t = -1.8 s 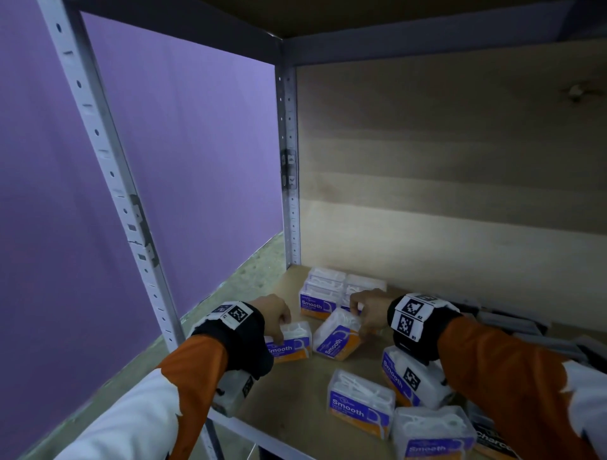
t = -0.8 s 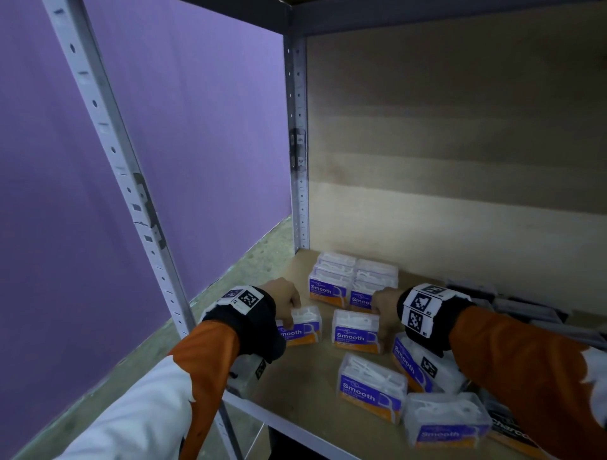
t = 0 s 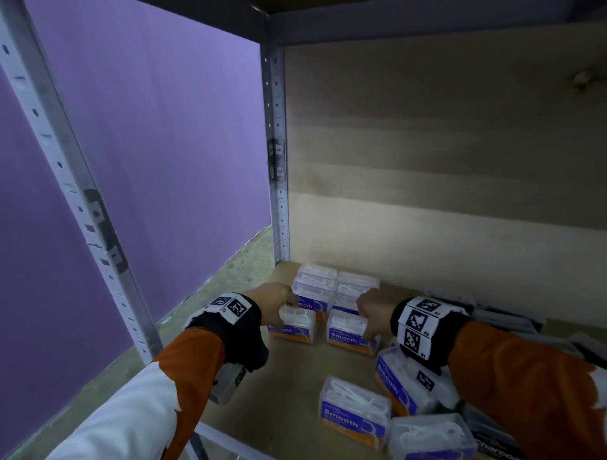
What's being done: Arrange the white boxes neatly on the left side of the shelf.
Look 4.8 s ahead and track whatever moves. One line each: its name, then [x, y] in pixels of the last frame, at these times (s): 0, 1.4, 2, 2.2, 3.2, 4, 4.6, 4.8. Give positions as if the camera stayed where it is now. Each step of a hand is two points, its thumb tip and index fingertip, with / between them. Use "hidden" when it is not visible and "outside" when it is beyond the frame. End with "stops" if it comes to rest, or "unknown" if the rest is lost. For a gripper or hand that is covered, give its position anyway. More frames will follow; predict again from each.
white Smooth floss box: [294, 325] [308, 317] stops
white Smooth floss box: [355, 413] [355, 413] [355, 413] [355, 413] [311, 389] [293, 384] [295, 338] [298, 333]
white Smooth floss box: [400, 381] [400, 381] [402, 382] [406, 380] [376, 383] [368, 382] [351, 349] [349, 345]
left hand: [283, 320]/[295, 306] [299, 309]/[309, 300] [329, 342]/[336, 336] [344, 377]/[347, 365] [295, 388]/[307, 365] [283, 380]/[296, 361] [287, 333]/[298, 316] [290, 329]/[302, 313]
right hand: [364, 338]/[371, 321] [361, 325]/[361, 305] [390, 360]/[402, 356] [395, 375]/[404, 357] [383, 385]/[380, 356] [379, 388]/[378, 366] [362, 356]/[364, 334] [362, 352]/[366, 341]

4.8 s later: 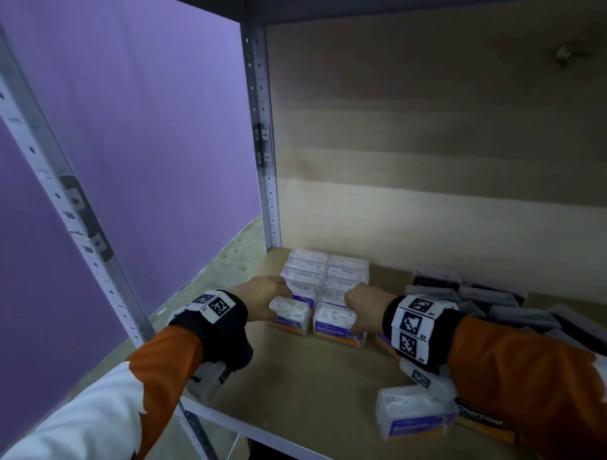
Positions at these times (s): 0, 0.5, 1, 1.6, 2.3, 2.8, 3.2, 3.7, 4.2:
white Smooth floss box: [415, 413] [415, 413] [415, 413] [415, 413] [415, 413] [407, 413] [333, 382] [292, 369] [293, 367]
white Smooth floss box: [387, 344] [387, 344] [387, 344] [387, 344] [410, 349] [417, 340] [395, 353] [368, 392] [365, 391]
left hand: [281, 312]/[293, 296] [285, 311]/[300, 294] [286, 307]/[302, 296] [293, 304]/[305, 289] [404, 391]/[403, 371] [390, 415]/[392, 381] [317, 386]/[330, 353] [275, 371]/[290, 344] [283, 364]/[300, 338]
right hand: [351, 330]/[355, 319] [352, 329]/[361, 315] [351, 327]/[362, 315] [361, 313]/[371, 310] [398, 344]/[407, 325] [402, 326]/[413, 311] [383, 336]/[392, 316] [360, 372]/[365, 351] [366, 381]/[365, 352]

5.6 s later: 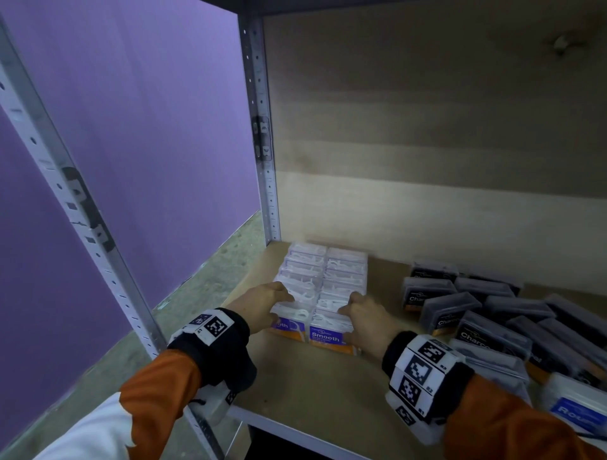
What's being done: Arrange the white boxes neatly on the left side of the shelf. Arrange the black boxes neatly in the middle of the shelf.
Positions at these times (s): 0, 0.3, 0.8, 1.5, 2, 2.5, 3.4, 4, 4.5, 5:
white Smooth floss box: [289, 321] [289, 320] [290, 321] [289, 320] [289, 321] [277, 316] stops
left hand: [277, 315]/[293, 294] [280, 316]/[296, 290] [283, 317]/[297, 285] [280, 320]/[294, 287] [294, 321]/[298, 286] [387, 331]/[395, 308] [479, 389]/[489, 355] stops
right hand: [342, 329]/[336, 311] [342, 328]/[338, 307] [342, 327]/[340, 311] [340, 328]/[337, 311] [341, 332]/[340, 310] [424, 365]/[414, 325] [546, 440]/[538, 378] [559, 458]/[558, 385] outside/[559, 391] outside/[561, 394]

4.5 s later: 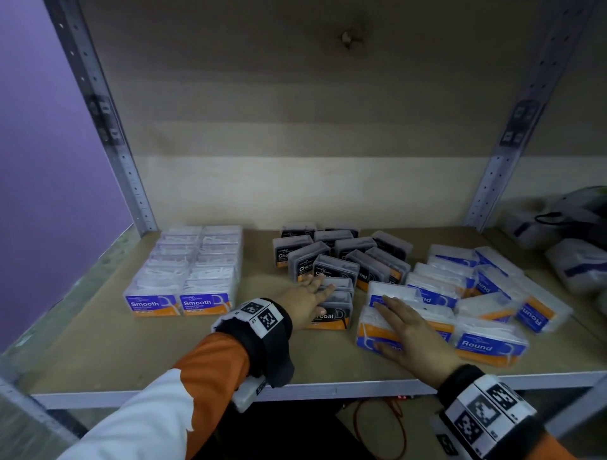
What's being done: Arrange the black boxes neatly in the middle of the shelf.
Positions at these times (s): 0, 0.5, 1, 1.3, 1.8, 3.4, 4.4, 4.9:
left hand: [321, 308]/[331, 281] [322, 307]/[332, 281] [321, 307]/[332, 280] [321, 306]/[332, 280] [321, 308]/[331, 280] [315, 265]/[317, 258] [283, 253]/[279, 249] unknown
right hand: [369, 336]/[370, 291] [370, 338]/[371, 293] [374, 334]/[370, 295] [375, 333]/[370, 295] [376, 333]/[371, 294] [379, 274]/[371, 259] [338, 239]/[336, 231] [333, 236]/[332, 230]

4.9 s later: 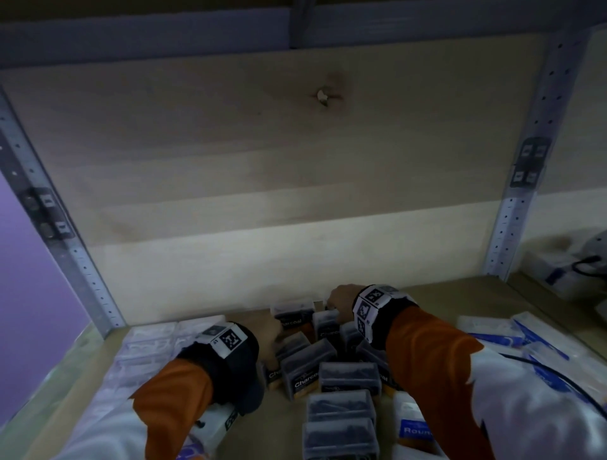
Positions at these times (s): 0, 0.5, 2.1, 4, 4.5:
black Charcoal floss box: hidden hidden [336, 308] hidden [322, 303]
black Charcoal floss box: [287, 353] [287, 353] [287, 353] [279, 359] [292, 336]
right hand: [336, 316]/[334, 306] [336, 328]/[341, 326] [348, 301]/[341, 289] [335, 329]/[332, 325] [341, 321]/[336, 311]

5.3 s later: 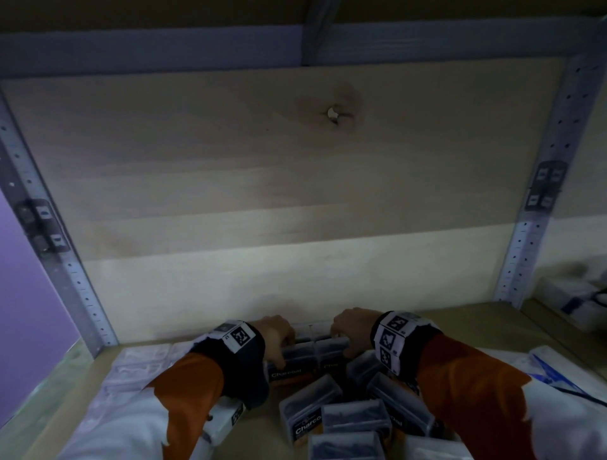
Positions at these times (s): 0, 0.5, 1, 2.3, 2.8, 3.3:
black Charcoal floss box: [293, 361] [291, 360] [298, 359] hidden [303, 352] [303, 352]
black Charcoal floss box: [310, 407] [310, 407] [310, 407] [309, 408] [299, 400] [293, 396]
black Charcoal floss box: [363, 369] [363, 369] [363, 369] [362, 369] [355, 370] [344, 376]
left hand: [286, 362]/[291, 338] [289, 361]/[298, 330] [294, 361]/[293, 323] [321, 404]/[302, 389] [296, 402]/[289, 388] [289, 400]/[285, 379]
right hand: [343, 352]/[336, 337] [343, 353]/[324, 319] [342, 351]/[333, 325] [372, 354]/[355, 346] [366, 363]/[362, 356] [349, 369]/[356, 361]

